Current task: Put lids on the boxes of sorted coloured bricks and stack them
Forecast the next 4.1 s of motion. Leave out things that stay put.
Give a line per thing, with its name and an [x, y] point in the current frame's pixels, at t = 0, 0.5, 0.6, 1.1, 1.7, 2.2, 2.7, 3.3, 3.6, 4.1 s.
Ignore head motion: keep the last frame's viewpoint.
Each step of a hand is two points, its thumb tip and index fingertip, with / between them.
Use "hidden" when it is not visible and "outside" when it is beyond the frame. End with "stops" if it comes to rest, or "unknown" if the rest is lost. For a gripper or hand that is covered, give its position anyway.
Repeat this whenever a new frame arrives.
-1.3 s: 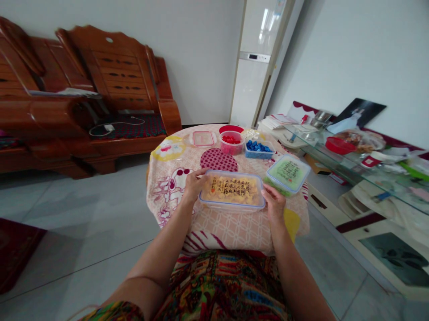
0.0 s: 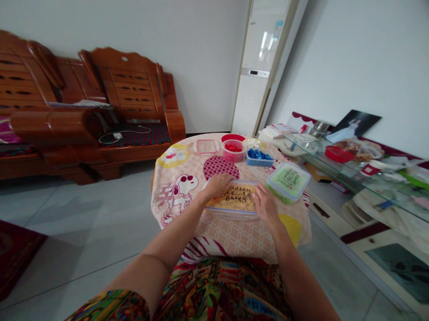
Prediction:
left hand: [233, 183]/[233, 181] [233, 184]/[234, 179] [233, 184]/[234, 179] [233, 183]/[234, 180] [234, 183]/[235, 181] [234, 184]/[234, 181] [233, 184]/[234, 180] [206, 185]/[203, 185] [209, 189]/[206, 195] [205, 185]/[202, 198]
right hand: [254, 194]/[252, 187] [247, 183]/[244, 184] [246, 182]/[243, 184] [240, 202]/[240, 188] [243, 215]/[239, 196] [224, 212]/[228, 193] [224, 210]/[226, 194] [248, 196]/[249, 188] [249, 196]/[249, 188] [252, 196]/[253, 189]

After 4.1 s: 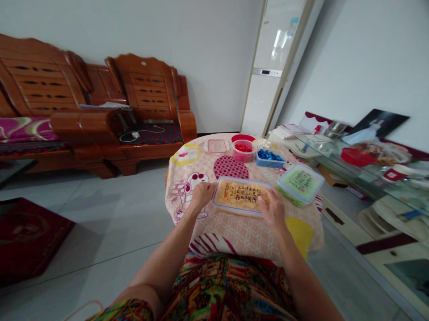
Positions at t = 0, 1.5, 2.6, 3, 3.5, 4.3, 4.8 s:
large clear box of yellow bricks: [243, 199] [243, 199] [242, 199] [241, 198] [271, 189] [306, 181] [306, 181]
blue-rimmed lid with black calligraphy: [243, 195] [243, 195] [242, 195] [241, 194] [272, 182] [309, 174] [309, 174]
left hand: [215, 183]/[212, 196] [219, 187]/[218, 191] [220, 187]/[220, 189] [217, 186]/[217, 190] [215, 182]/[221, 186] [232, 182]/[234, 179] [260, 173]/[261, 165]
right hand: [261, 196]/[263, 190] [268, 200]/[271, 198] [270, 198]/[267, 202] [267, 202]/[270, 192] [300, 198]/[302, 189] [331, 197]/[348, 193] [272, 202]/[266, 201]

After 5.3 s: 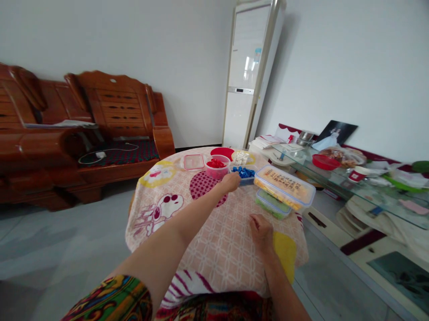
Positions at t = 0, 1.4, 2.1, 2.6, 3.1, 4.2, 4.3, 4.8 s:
clear box of blue bricks: [243, 174] [211, 207] [215, 218] stops
pink-rimmed clear lid: [194, 161] [194, 161] [194, 161] [190, 165] [186, 161] [213, 204] [217, 209] [218, 210]
left hand: [238, 183]/[237, 185] [194, 200]/[197, 200] [199, 181]/[199, 175] [196, 179]/[198, 178] [176, 161]/[182, 161] unknown

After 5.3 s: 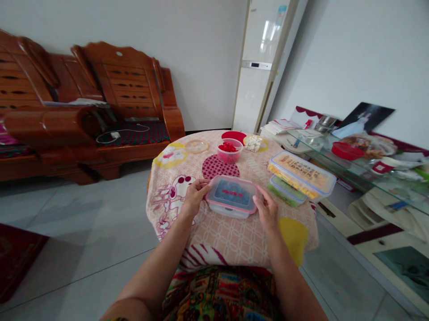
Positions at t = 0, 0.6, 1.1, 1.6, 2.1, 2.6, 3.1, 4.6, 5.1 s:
left hand: [214, 185]/[210, 182] [214, 186]/[214, 180] [215, 185]/[215, 182] [215, 184]/[217, 177] [226, 181]/[237, 178] [236, 185]/[239, 179] [236, 185]/[238, 180] [234, 182]/[237, 175] [210, 185]/[210, 188]
right hand: [255, 196]/[256, 187] [257, 193]/[257, 185] [254, 195]/[257, 185] [255, 194]/[256, 185] [255, 195]/[255, 185] [256, 195]/[256, 186] [232, 211]/[238, 197] [253, 203]/[258, 196] [254, 204]/[257, 197]

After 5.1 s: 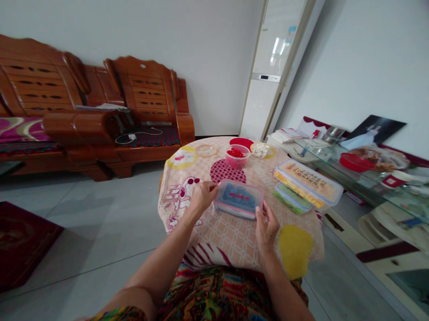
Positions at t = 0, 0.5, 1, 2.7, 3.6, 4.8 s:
clear box of blue bricks: [239, 202] [239, 202] [238, 200] [315, 178] stops
pink-rimmed clear lid: [239, 196] [239, 197] [238, 195] [318, 170] stops
left hand: [218, 187]/[217, 191] [219, 190]/[219, 190] [215, 190]/[213, 200] [224, 194]/[223, 201] [254, 172]/[255, 162] [261, 165]/[260, 164]
right hand: [259, 209]/[262, 202] [258, 208]/[262, 202] [256, 209]/[259, 198] [336, 186]/[351, 180] [259, 192]/[255, 194] [260, 192]/[255, 195]

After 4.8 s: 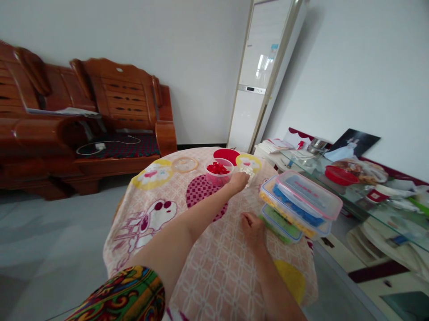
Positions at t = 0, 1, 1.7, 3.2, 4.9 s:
small clear box of white bricks: [246, 174] [232, 223] stops
small clear square lid: hidden [187, 167] [182, 149] [235, 209] [232, 214]
left hand: [247, 181]/[246, 180] [191, 177]/[193, 169] [171, 158]/[171, 153] [223, 214]/[221, 198] [223, 193]/[218, 198]
right hand: [244, 217]/[240, 220] [258, 214]/[252, 219] [256, 214]/[251, 218] [252, 216]/[250, 206] [246, 194]/[245, 202]

